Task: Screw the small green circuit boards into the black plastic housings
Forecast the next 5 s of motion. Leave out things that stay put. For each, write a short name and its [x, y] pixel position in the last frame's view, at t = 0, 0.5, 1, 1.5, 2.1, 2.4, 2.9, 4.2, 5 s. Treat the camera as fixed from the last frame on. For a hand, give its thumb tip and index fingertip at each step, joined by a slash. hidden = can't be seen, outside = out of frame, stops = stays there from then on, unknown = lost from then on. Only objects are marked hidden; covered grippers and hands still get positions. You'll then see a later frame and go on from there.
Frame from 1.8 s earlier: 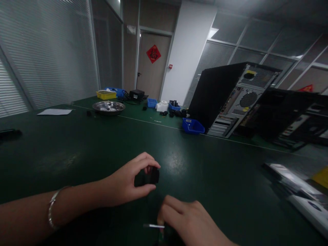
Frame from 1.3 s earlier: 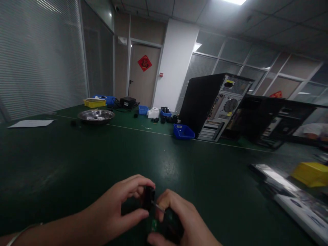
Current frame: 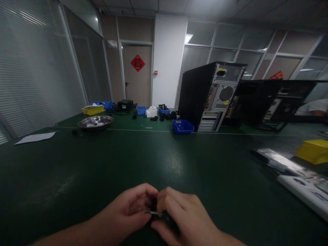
green-handled screwdriver: [168, 219] [169, 218] [172, 208] [172, 202] [169, 200] [171, 203] [173, 205] [172, 203] [169, 206]
black plastic housing: [153, 206] [146, 189] [110, 148] [132, 171] [145, 189] [143, 186] [143, 191] [145, 190] [145, 184]
left hand: [159, 224]/[164, 206] [148, 190]/[153, 179] [112, 148]/[116, 142] [137, 164]/[142, 164] [150, 185]/[157, 185] [149, 195]/[157, 184] [150, 200]/[157, 186] [151, 198]/[157, 186] [149, 195]/[152, 177]
right hand: [155, 221]/[158, 220] [159, 218]/[157, 221] [161, 214]/[160, 212] [162, 208]/[159, 204] [161, 205]/[149, 192] [161, 203]/[148, 190] [163, 204]/[149, 192] [162, 203]/[148, 193] [161, 213]/[147, 195]

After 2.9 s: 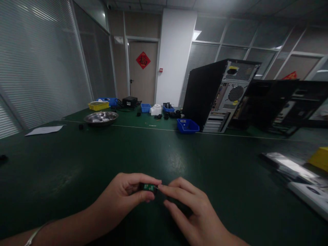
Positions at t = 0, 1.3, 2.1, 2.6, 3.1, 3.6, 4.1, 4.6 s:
green-handled screwdriver: [179, 205] [179, 203] [176, 206] [175, 207] [177, 200] [178, 201] [178, 201] [180, 195]
black plastic housing: [149, 189] [151, 187] [151, 182] [158, 184] [152, 181] [149, 184] [152, 189] [149, 220]
small green circuit board: [149, 187] [150, 186] [152, 182] [156, 184] [151, 178] [150, 183] [151, 187] [156, 225]
left hand: [156, 197]/[163, 184] [157, 196]/[163, 184] [156, 192]/[158, 175] [155, 189]/[161, 180] [155, 186]/[159, 178] [153, 189]/[160, 183] [156, 192]/[160, 185] [155, 222]/[166, 234]
right hand: [169, 203]/[156, 190] [168, 202]/[155, 191] [167, 212]/[154, 192] [165, 215]/[151, 194] [169, 206]/[159, 196] [169, 202]/[158, 195] [168, 204]/[158, 196] [171, 195]/[163, 185]

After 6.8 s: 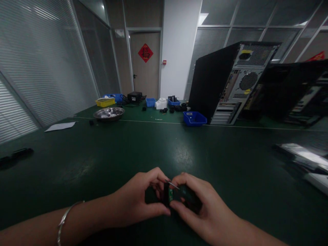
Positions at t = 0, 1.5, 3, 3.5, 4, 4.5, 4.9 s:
green-handled screwdriver: [187, 195] [186, 200] [183, 186] stops
black plastic housing: [167, 193] [135, 139] [160, 175] stops
small green circuit board: [171, 195] [136, 139] [159, 176] [159, 174] stops
left hand: [171, 219]/[172, 190] [139, 140]/[141, 138] [165, 185]/[172, 169] [163, 179]/[170, 171] stops
right hand: [175, 206]/[171, 196] [179, 204]/[166, 187] [178, 188]/[165, 176] stops

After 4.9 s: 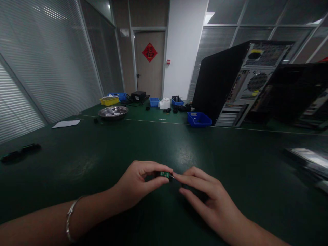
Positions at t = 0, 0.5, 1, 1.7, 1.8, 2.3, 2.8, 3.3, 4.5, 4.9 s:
green-handled screwdriver: [190, 189] [191, 190] [191, 193] [191, 199] [192, 193] [192, 195] [192, 194] [196, 187] [190, 223] [189, 223]
black plastic housing: [164, 176] [164, 174] [165, 171] [164, 176] [164, 174] [164, 181] [166, 180] [168, 215] [161, 174] [166, 171]
left hand: [168, 181]/[174, 172] [168, 180]/[174, 172] [167, 181]/[169, 162] [168, 183]/[178, 175] [167, 181]/[176, 174] [168, 185]/[177, 177] [169, 185]/[177, 177] [174, 215]/[184, 223] [164, 184]/[169, 168] [169, 185]/[172, 165]
right hand: [183, 190]/[170, 175] [183, 191]/[170, 176] [183, 196]/[170, 177] [183, 202]/[169, 185] [185, 198]/[172, 181] [185, 192]/[171, 184] [184, 193]/[170, 183] [186, 186]/[176, 176] [200, 239]/[179, 223] [193, 232]/[180, 227]

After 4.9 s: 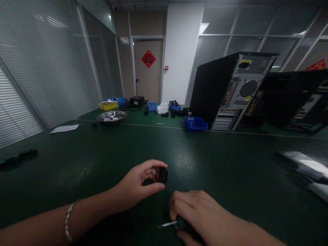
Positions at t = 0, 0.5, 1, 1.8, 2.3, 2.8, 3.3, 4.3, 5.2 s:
green-handled screwdriver: [184, 226] [184, 216] [186, 204] [193, 198] [190, 203] [196, 190] [193, 192] [186, 193] [185, 194]
black plastic housing: [162, 175] [164, 175] [165, 180] [168, 199] [169, 200] [135, 141] [140, 148] [156, 182] [157, 181]
small green circuit board: hidden hidden [173, 212] [172, 200] [172, 203] hidden hidden [158, 181] [157, 180]
left hand: [165, 189]/[168, 168] [166, 189]/[168, 169] [167, 194]/[170, 172] [175, 225]/[174, 196] [176, 214]/[175, 196] [137, 141]/[138, 138] [142, 146]/[145, 143] [164, 187]/[171, 180] [166, 189]/[171, 182]
right hand: [188, 235]/[176, 230] [185, 229]/[174, 220] [180, 225]/[173, 209] [175, 206]/[180, 198] [174, 211]/[179, 208] [182, 192]/[186, 192] [180, 194]/[180, 187] [179, 195]/[169, 187] [177, 196]/[168, 189]

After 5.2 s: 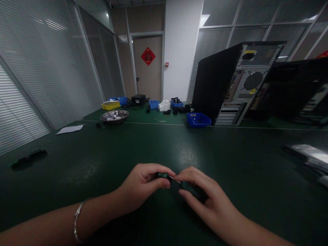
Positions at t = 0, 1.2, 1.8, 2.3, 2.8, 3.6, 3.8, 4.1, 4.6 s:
black plastic housing: [162, 177] [163, 175] [155, 167] [156, 176] [167, 180] [165, 171] [164, 171] [165, 175] [164, 170]
small green circuit board: [162, 176] [165, 173] [159, 175] [154, 176] [165, 181] [167, 169] [165, 169] [165, 173] [165, 169]
left hand: [170, 184]/[175, 177] [170, 183]/[163, 171] [164, 171]/[158, 168] [161, 190]/[170, 164] [168, 190]/[176, 167] [168, 175]/[170, 167] [167, 176]/[170, 168] [170, 179]/[171, 172] [166, 170]/[168, 167]

